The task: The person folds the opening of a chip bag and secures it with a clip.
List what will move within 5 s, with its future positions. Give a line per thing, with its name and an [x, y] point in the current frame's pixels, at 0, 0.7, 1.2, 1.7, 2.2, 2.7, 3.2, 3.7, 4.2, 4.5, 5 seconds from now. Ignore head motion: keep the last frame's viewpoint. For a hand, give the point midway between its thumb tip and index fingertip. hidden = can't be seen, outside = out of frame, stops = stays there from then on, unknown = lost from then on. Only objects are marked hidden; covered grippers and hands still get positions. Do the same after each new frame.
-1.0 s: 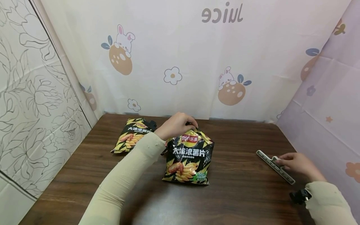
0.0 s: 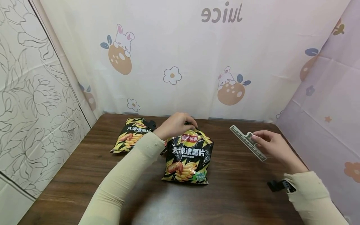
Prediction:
piano-key patterned clip: [248, 142] [226, 136] [218, 135] [214, 137] [214, 137] [212, 137] [209, 138] stops
left hand: [202, 129] [202, 128] [202, 128] [202, 128] [200, 127] [200, 126] [201, 125] [202, 124] [200, 123] [193, 117] [178, 117]
right hand: [258, 137] [236, 131] [228, 131] [225, 134] [224, 133] [222, 133] [218, 133] [216, 132] stops

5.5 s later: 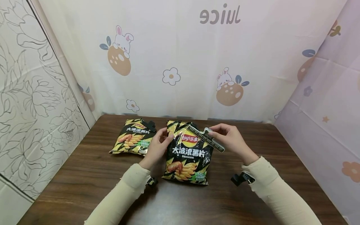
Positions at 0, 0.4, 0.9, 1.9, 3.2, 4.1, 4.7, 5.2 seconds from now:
black and yellow chip bag: [188, 156] [188, 156] [188, 156] hidden [188, 155] [188, 155] [191, 154] [196, 153]
piano-key patterned clip: [206, 137] [206, 137] [206, 137] [206, 137] [206, 138] [206, 138] [209, 136] [214, 135]
left hand: [177, 131] [179, 141] [183, 151] unknown
right hand: [215, 132] [214, 132] [214, 132] [216, 132] [215, 150] [207, 160] [208, 159] [215, 157]

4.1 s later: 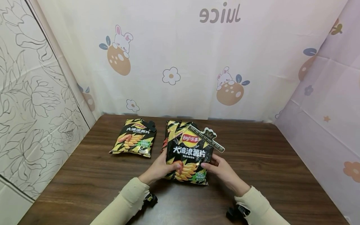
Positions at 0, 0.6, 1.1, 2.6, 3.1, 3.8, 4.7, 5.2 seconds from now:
black and yellow chip bag: [188, 155] [191, 154] [197, 152] [225, 147] [230, 145] stops
piano-key patterned clip: [206, 137] [209, 136] [214, 135] [242, 132] [245, 129] [248, 127] [243, 128] [243, 129]
left hand: [183, 152] [186, 151] [188, 152] [212, 155] [218, 154] [222, 152] [224, 153] [226, 154]
right hand: [207, 160] [209, 158] [215, 157] [244, 149] [249, 146] [251, 142] stops

